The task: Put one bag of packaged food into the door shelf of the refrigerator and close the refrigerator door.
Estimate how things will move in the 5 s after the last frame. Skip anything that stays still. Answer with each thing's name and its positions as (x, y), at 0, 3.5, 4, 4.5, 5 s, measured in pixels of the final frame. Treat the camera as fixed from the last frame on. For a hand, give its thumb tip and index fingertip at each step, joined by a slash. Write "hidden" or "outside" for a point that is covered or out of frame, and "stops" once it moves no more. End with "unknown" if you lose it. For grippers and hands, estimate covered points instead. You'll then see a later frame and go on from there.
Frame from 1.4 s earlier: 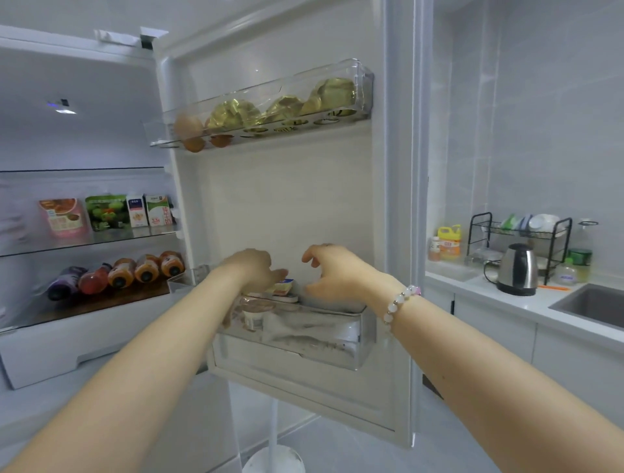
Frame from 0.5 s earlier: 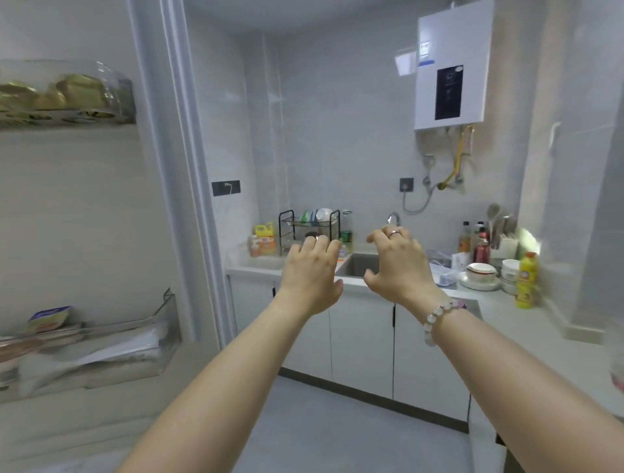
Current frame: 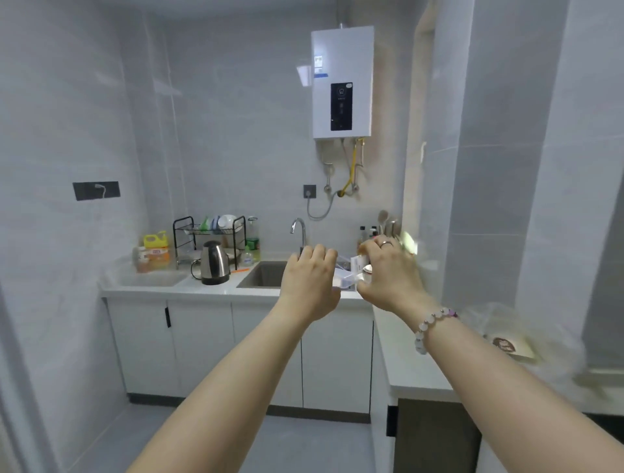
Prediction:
yellow and white bag of shredded coconut: (509, 346) (509, 281) (486, 274) (449, 258) (323, 253)
left hand: (342, 277)/(333, 252) (498, 280)/(501, 275) (495, 253)/(497, 252) (463, 273)/(455, 269) (295, 290)/(302, 267)
right hand: (358, 273)/(359, 247) (492, 333)/(496, 340) (488, 270)/(479, 272) (455, 270)/(456, 269) (334, 277)/(328, 258)

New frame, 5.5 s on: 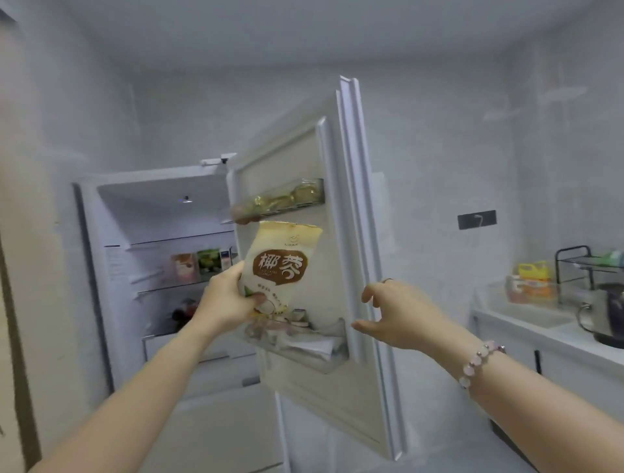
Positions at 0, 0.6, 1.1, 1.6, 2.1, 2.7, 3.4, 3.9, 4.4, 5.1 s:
yellow and white bag of shredded coconut: (279, 267) (261, 282) (304, 302) (294, 324) (295, 331) (291, 327) (291, 327) hidden hidden hidden
white refrigerator door: (307, 268) (307, 268) (307, 268) (307, 268) (307, 268) (307, 268) hidden hidden (179, 270) (186, 270)
left hand: (266, 298)/(266, 272) (241, 288)/(254, 276) (290, 299)/(302, 292) (300, 320)/(306, 307) (303, 303)/(306, 322) (266, 330)/(273, 309) (215, 343)/(212, 325) unknown
right hand: (347, 314)/(357, 290) (291, 302)/(305, 287) (299, 270)/(307, 270) (301, 316)/(313, 323) (301, 310)/(312, 327) (353, 306)/(390, 281) unknown

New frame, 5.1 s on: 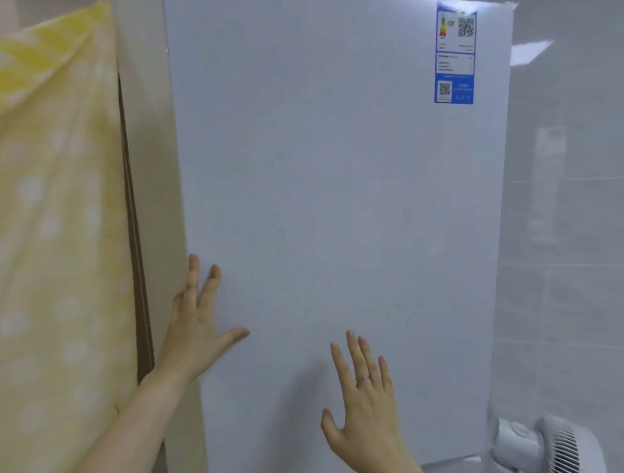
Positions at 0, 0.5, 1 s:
white refrigerator door: (341, 234) (363, 216) (367, 211)
left hand: (249, 327)/(211, 262) (264, 306)/(225, 251) (268, 305)/(227, 250)
right hand: (323, 418)/(335, 337) (314, 350)/(322, 296) (307, 353)/(320, 293)

